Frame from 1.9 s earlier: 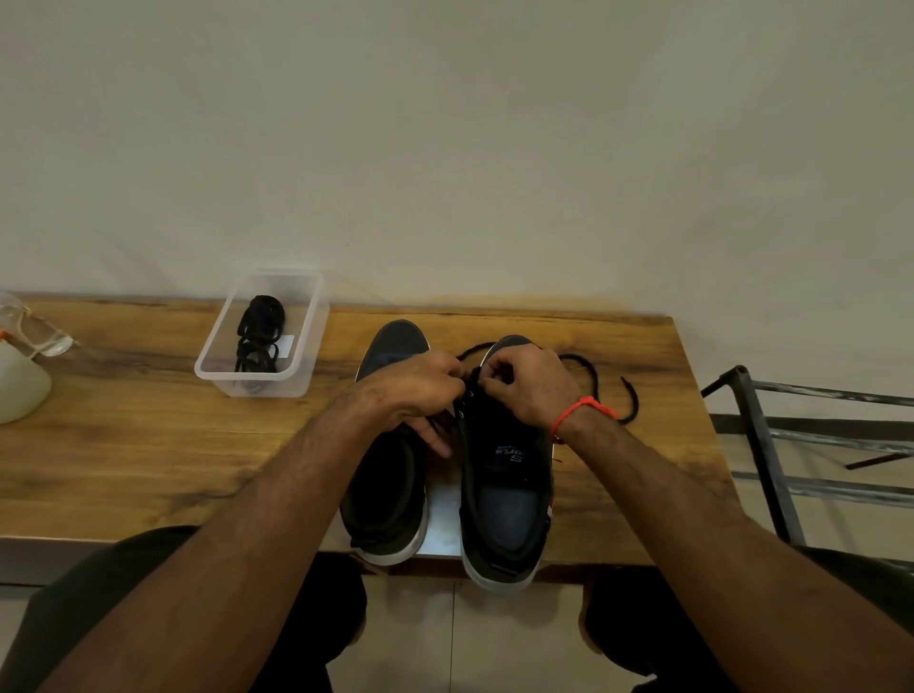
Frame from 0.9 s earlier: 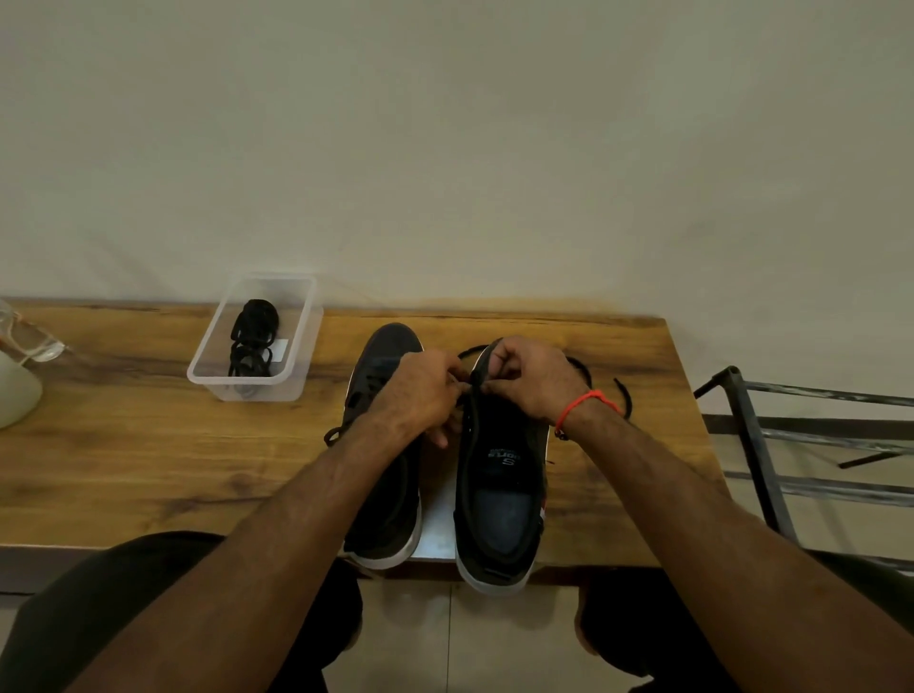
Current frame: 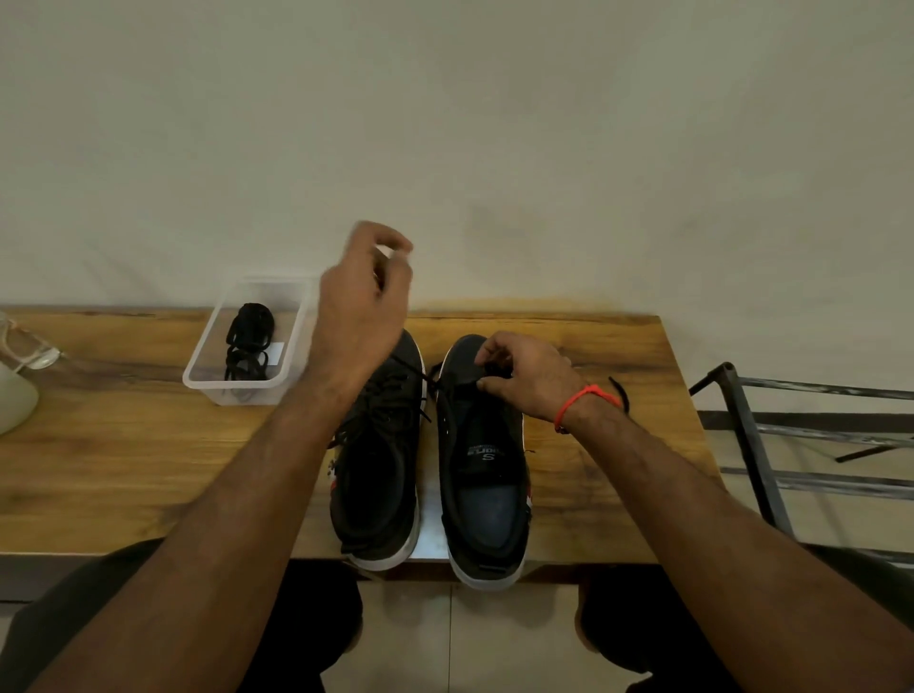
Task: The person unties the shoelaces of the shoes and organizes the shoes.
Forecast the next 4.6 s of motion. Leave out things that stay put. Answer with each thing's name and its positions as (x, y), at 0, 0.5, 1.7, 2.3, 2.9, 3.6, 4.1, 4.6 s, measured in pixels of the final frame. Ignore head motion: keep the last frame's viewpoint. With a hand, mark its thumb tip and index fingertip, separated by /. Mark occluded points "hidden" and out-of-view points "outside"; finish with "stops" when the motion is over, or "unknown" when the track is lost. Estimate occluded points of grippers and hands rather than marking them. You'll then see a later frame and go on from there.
black shoelace: (426, 376) (507, 372) (507, 358) (498, 355) (480, 351) (515, 379) (511, 382) (509, 373)
left hand: (395, 253)/(405, 244) (441, 398)/(441, 382) (436, 373)/(442, 362) (470, 356)/(471, 361) (465, 338)/(470, 340) (438, 327)/(442, 307) (429, 355)/(445, 347) (412, 339)/(403, 357)
right hand: (477, 383)/(475, 365) (530, 348)/(518, 333) (545, 283)/(532, 296) (499, 373)/(510, 379) (478, 372)/(486, 367) (600, 283)/(595, 278) (586, 304)/(571, 278) (545, 323)/(548, 337)

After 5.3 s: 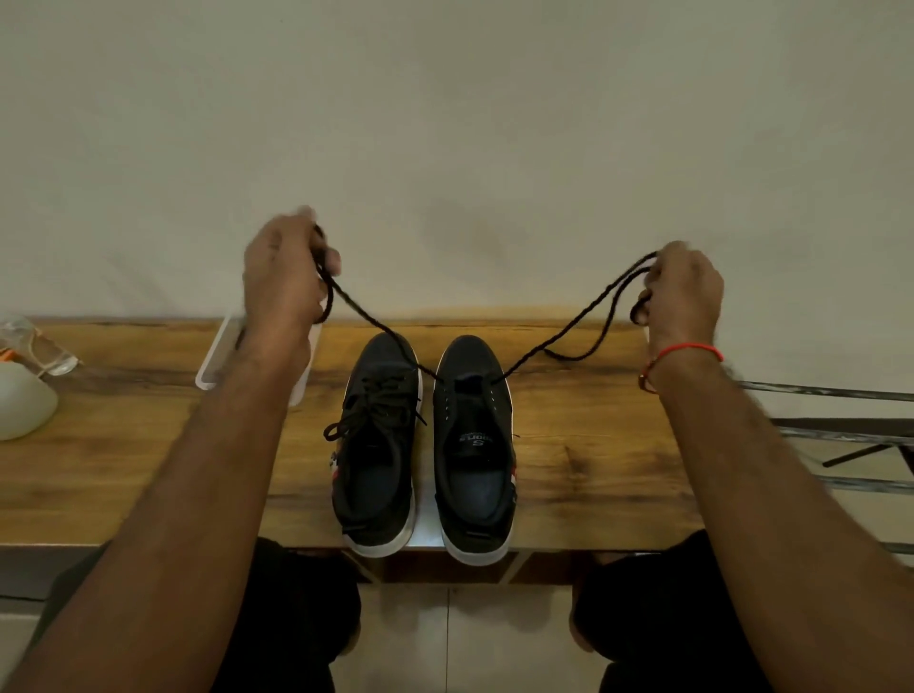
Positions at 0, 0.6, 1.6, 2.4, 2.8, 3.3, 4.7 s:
black shoelace: (503, 376) (521, 384) (564, 387) (558, 262) (522, 264) (511, 243) (457, 389)
left hand: (308, 214)/(320, 247) (391, 297)/(416, 273) outside outside outside outside (441, 385)/(433, 379)
right hand: (663, 254)/(655, 276) (573, 292)/(571, 266) (650, 12)/(607, 31) outside outside outside (465, 408)/(482, 384)

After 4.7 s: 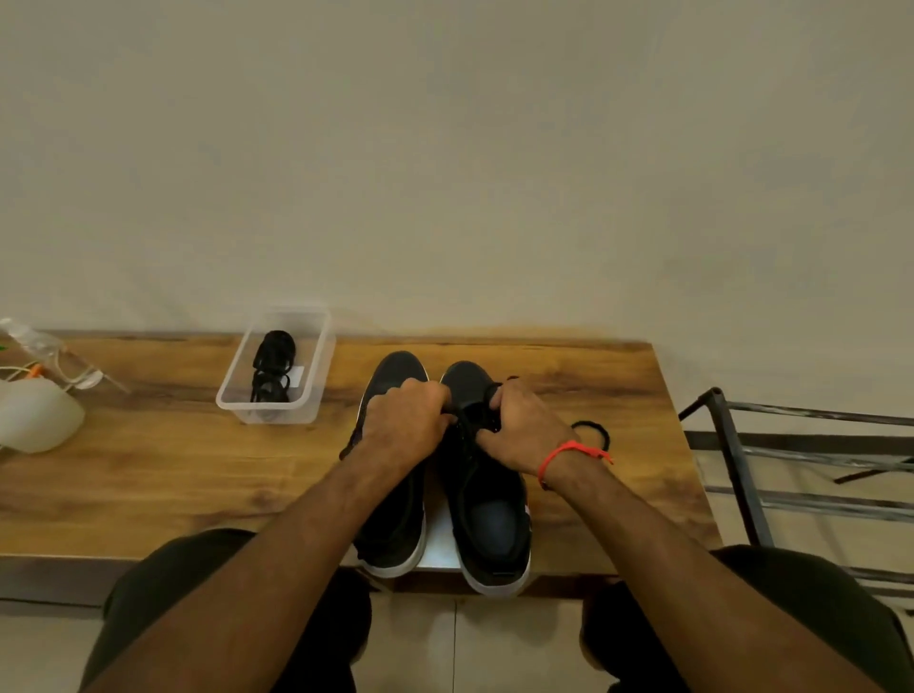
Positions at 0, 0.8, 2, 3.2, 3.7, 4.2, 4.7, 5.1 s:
black sneaker with white sole: (486, 479) (499, 470) (508, 500) stops
black shoelace: (468, 413) (492, 407) (579, 440) (646, 202) (616, 174) (607, 174) (617, 165) (615, 175)
left hand: (453, 409)/(445, 402) (466, 384)/(462, 389) (506, 170)/(529, 190) unknown
right hand: (477, 433)/(493, 408) (513, 436)/(522, 416) (583, 198)/(563, 198) unknown

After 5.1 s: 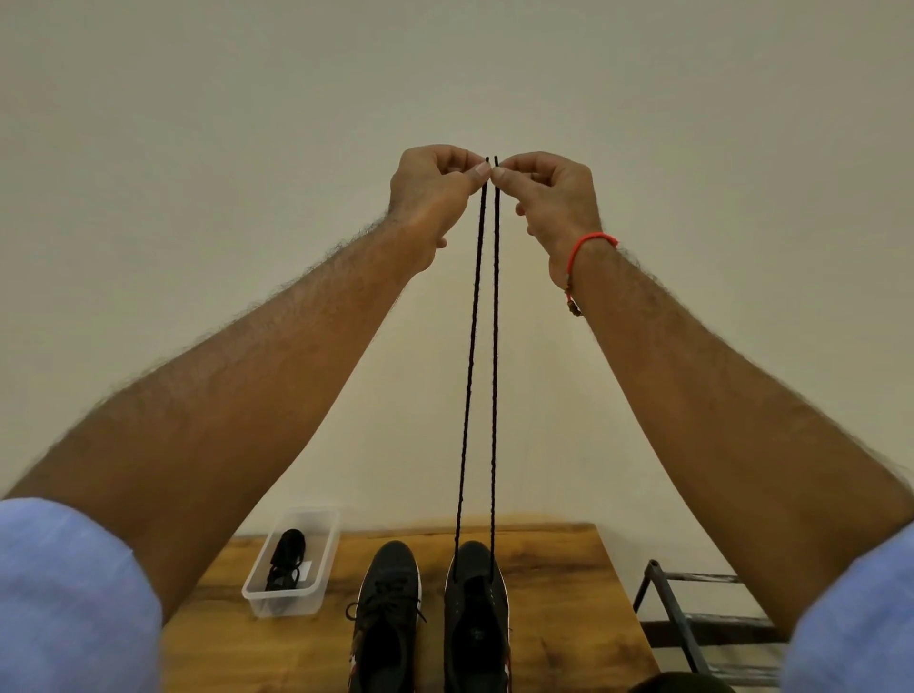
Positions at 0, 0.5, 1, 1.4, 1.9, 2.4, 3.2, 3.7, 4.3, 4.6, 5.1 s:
black sneaker with white sole: (476, 623) (476, 623) (476, 623) (476, 623) (471, 624) (470, 619) (470, 616) (471, 617) (469, 614) (465, 606) (465, 606)
black shoelace: (494, 429) (493, 429) (507, 549) (501, 579) (472, 580) (446, 587) (443, 587) (444, 587) (435, 582) (441, 572) (443, 552)
left hand: (484, 164)/(485, 166) (483, 167)/(482, 170) (469, 377)/(470, 380) (451, 526)/(451, 527) (476, 584)/(451, 579) (438, 588)/(443, 599) (440, 583)/(445, 593) (445, 592)/(445, 596) (418, 533)/(422, 541) (447, 536)/(451, 541) (447, 550)/(449, 547)
right hand: (496, 169)/(497, 172) (497, 176)/(498, 178) (491, 384)/(491, 389) (479, 525)/(478, 529) (478, 564)/(472, 568) (460, 587)/(460, 588) (447, 591)/(453, 595) (448, 589)/(450, 591) (448, 586)/(453, 589) (442, 566)/(447, 573) (469, 519)/(464, 526)

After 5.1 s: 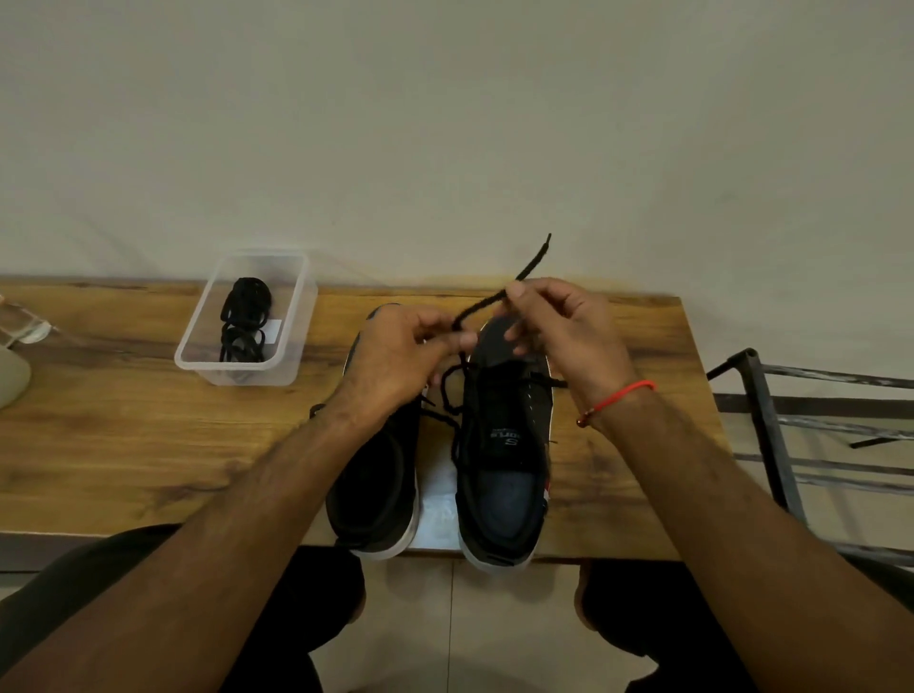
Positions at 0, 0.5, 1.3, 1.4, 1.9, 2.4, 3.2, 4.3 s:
black shoelace: (464, 336) (489, 330) (457, 343) (455, 341) (477, 340) (464, 342) (451, 359) (451, 373)
left hand: (470, 333)/(474, 329) (483, 334)/(503, 344) (427, 252)/(446, 251) (425, 254)/(445, 250) (482, 355)/(494, 353) (449, 348)/(449, 348) (424, 284)/(427, 280) (466, 320)/(470, 352)
right hand: (513, 290)/(502, 299) (518, 275)/(501, 270) (467, 369)/(451, 356) (461, 366)/(453, 358) (479, 318)/(480, 307) (528, 286)/(533, 284) (452, 394)/(450, 400) (459, 362)/(454, 352)

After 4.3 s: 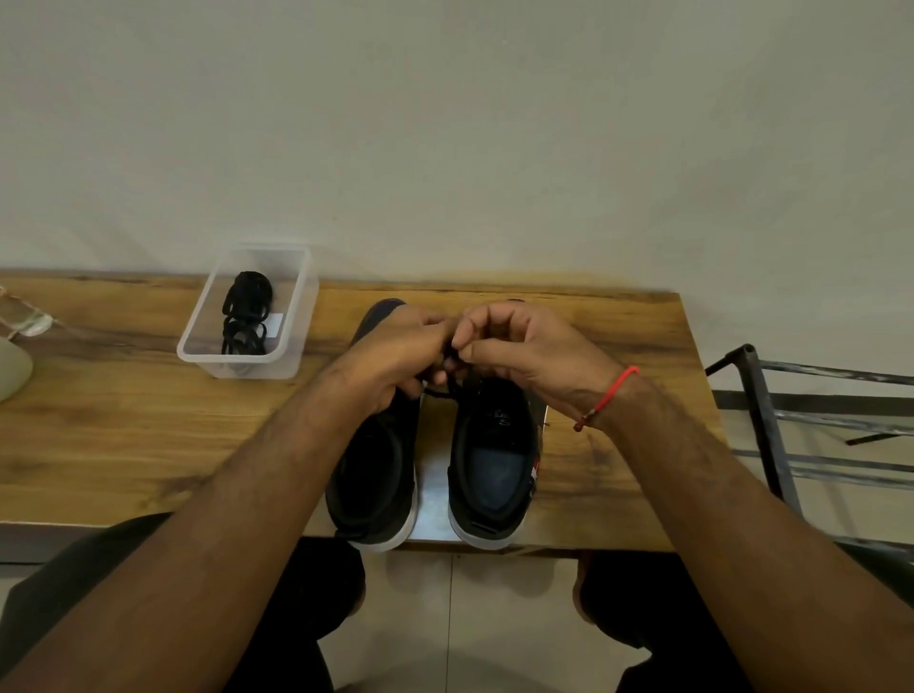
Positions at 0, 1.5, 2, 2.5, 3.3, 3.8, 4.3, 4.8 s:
black shoelace: (453, 366) (458, 316) (452, 316) (453, 349) (515, 355) (454, 377) (448, 395) (470, 360)
left hand: (468, 314)/(472, 345) (406, 225)/(433, 187) (413, 239)/(439, 193) (438, 312)/(452, 299) (505, 342)/(497, 349) (452, 328)/(457, 343) (467, 372)/(458, 364) (467, 357)/(471, 350)
right hand: (462, 354)/(457, 344) (508, 317)/(485, 317) (455, 358)/(443, 352) (499, 381)/(539, 370) (542, 367)/(531, 370) (514, 369)/(524, 372) (499, 361)/(486, 345) (495, 354)/(501, 357)

